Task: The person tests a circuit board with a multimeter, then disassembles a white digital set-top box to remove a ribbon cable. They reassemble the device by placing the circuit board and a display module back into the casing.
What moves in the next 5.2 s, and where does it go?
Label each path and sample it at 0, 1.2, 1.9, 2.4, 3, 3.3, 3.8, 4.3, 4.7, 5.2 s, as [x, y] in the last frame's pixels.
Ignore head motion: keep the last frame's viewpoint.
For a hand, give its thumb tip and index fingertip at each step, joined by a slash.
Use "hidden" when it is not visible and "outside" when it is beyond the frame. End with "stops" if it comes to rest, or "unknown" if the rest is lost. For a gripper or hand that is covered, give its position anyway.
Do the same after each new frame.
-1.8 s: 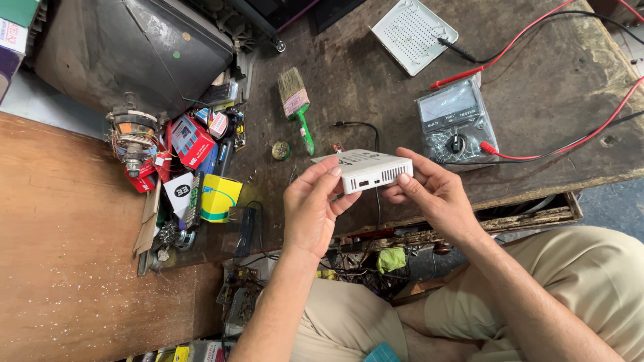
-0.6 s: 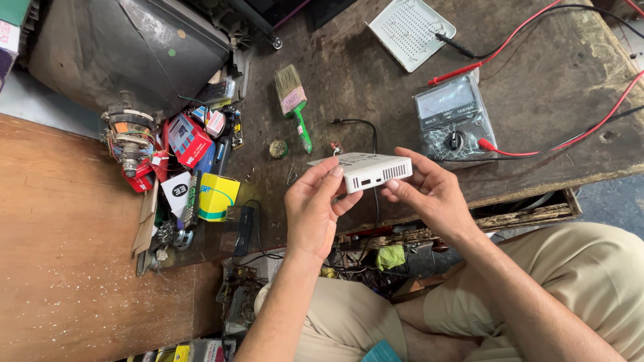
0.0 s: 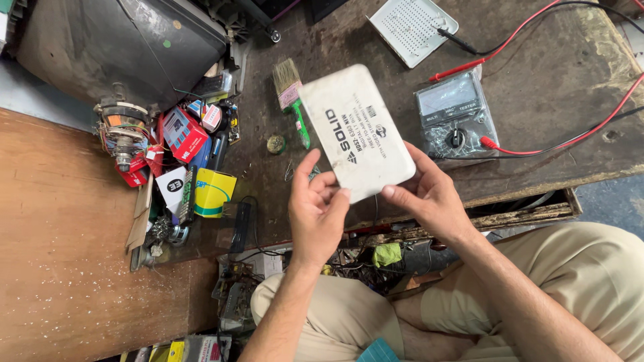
white set-top box casing: [356, 133] [343, 178] [359, 201] [355, 219] [353, 223] [355, 224] [354, 226] [359, 212] [354, 199] [347, 211]
left hand: [345, 189]/[319, 150] [292, 211]/[269, 183] [312, 233]/[303, 215] [305, 231]/[292, 197] [284, 235]/[298, 197] [302, 281]/[294, 196] [316, 270]/[290, 194] [316, 261]/[288, 194] [293, 219]/[304, 206] [303, 219]/[308, 214]
right hand: [389, 188]/[398, 144] [402, 180]/[390, 173] [429, 165]/[383, 160] [407, 189]/[390, 167] [404, 198]/[387, 173] [407, 198]/[390, 175] [404, 201]/[388, 176] [410, 184]/[397, 187] [399, 204]/[406, 193] [394, 211]/[377, 200]

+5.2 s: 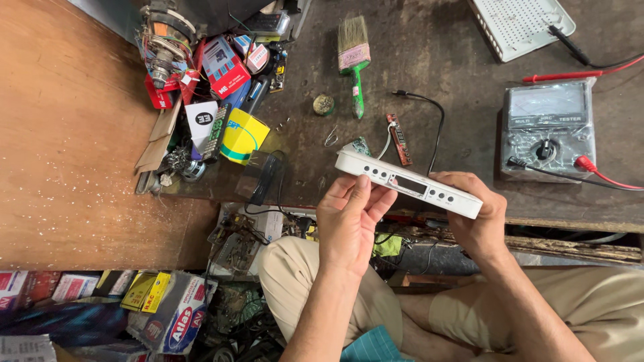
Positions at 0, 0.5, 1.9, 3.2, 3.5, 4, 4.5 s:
white set-top box casing: [408, 184] [416, 180] [421, 165] [404, 168] [404, 167] [402, 167] [412, 191]
left hand: [363, 180]/[367, 175] [432, 201]/[438, 189] [436, 190]/[439, 174] [432, 197]/[434, 185] [433, 196]/[434, 184] [432, 195]/[433, 182] [345, 187]/[337, 174]
right hand: [452, 196]/[441, 181] [445, 195]/[446, 178] [441, 205]/[496, 169] [434, 219]/[437, 198] [433, 215]/[441, 196] [432, 212]/[450, 187] [460, 200]/[475, 163]

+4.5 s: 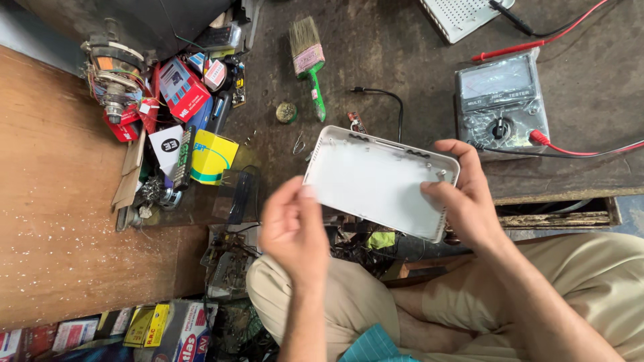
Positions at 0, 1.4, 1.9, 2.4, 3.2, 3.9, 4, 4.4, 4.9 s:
white set-top box casing: [380, 183] [370, 181] [372, 183] [371, 188] [366, 185] [366, 196] [361, 195] [353, 196] [357, 190]
left hand: [308, 193]/[298, 180] [336, 247]/[282, 171] [342, 251]/[288, 172] [344, 261]/[280, 173] [332, 252]/[287, 176] [324, 252]/[292, 185] [306, 242]/[286, 184] [291, 237]/[280, 185] [305, 212]/[303, 183]
right hand: [428, 185]/[439, 146] [447, 157]/[433, 137] [445, 157]/[430, 139] [446, 156]/[426, 142] [439, 161]/[428, 142] [442, 166]/[420, 149] [443, 177]/[414, 149] [431, 201]/[415, 150] [434, 165]/[421, 182]

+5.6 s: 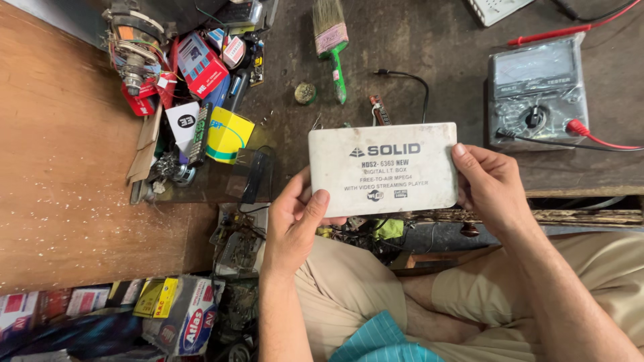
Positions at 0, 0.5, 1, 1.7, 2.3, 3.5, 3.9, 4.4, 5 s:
white set-top box casing: [382, 169] [390, 55] [435, 26] [402, 119] stops
green main circuit board: [347, 133] [347, 133] [347, 133] [347, 133] [347, 133] [347, 133] [347, 133] [322, 195] [330, 181]
narrow display board with ribbon cable: [379, 111] [379, 111] [379, 111] [379, 111] [379, 111] [379, 111] [379, 111] [379, 111] [339, 166]
left hand: [321, 192]/[323, 163] [372, 102]/[362, 75] [440, 56]/[442, 45] [309, 156]/[302, 138] [225, 304]/[215, 276] [263, 283]/[254, 253] [347, 185]/[328, 167] [356, 181]/[334, 160] [336, 173]/[357, 159]
right hand: [459, 148]/[440, 158] [441, 162]/[440, 152] [435, 162]/[436, 151] [459, 167]/[452, 155] [406, 279]/[400, 260] [370, 282]/[373, 250] [376, 197]/[383, 189] [379, 183]/[388, 178] [385, 169]/[386, 169]

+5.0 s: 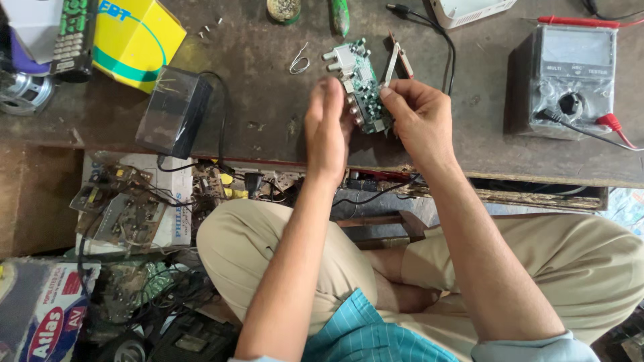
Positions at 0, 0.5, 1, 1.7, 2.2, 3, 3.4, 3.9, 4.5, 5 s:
narrow display board with ribbon cable: [401, 58] [391, 64] [381, 65] [434, 48] [440, 54] [430, 43] [435, 37] [437, 39] [442, 42] [439, 61]
left hand: [329, 87]/[345, 76] [325, 75]/[355, 50] [333, 85]/[361, 60] [336, 73]/[369, 67] [340, 73]/[369, 71] [344, 75]/[373, 74] [349, 74]/[373, 77] [346, 69]/[374, 75] [345, 67]/[374, 78] [348, 64]/[378, 78]
right hand: [387, 92]/[381, 94] [386, 98]/[377, 93] [371, 80]/[375, 97] [378, 94]/[380, 93] [377, 91]/[381, 91] [379, 89]/[382, 92] [381, 88]/[384, 90] stops

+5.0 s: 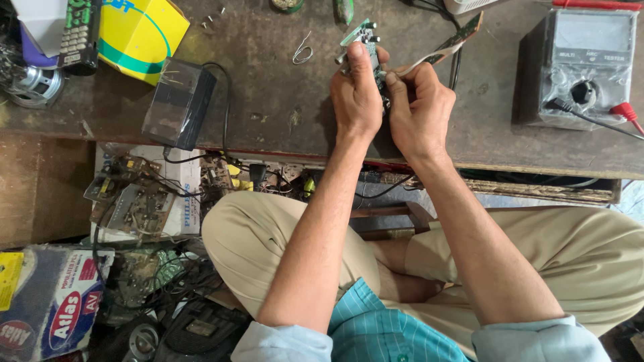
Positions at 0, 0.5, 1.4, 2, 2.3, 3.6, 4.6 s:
white set-top box casing: [471, 5] [471, 5] [471, 5] [471, 5] [471, 5] [471, 5] outside
green main circuit board: [370, 62] [372, 64] [373, 59] [381, 60] [382, 62] [334, 76] [334, 101]
narrow display board with ribbon cable: [451, 44] [455, 48] [465, 43] [425, 32] [427, 32] [396, 66] [407, 73]
left hand: [355, 48]/[385, 63] [363, 51]/[386, 62] [355, 49]/[385, 57] [355, 27]/[390, 58] [358, 30]/[390, 58] [347, 68]/[326, 75] [283, 85]/[286, 103]
right hand: [393, 74]/[399, 82] [396, 70]/[402, 75] [398, 74]/[394, 79] [399, 65]/[398, 70] [397, 67]/[400, 74] [437, 99]/[444, 104] outside

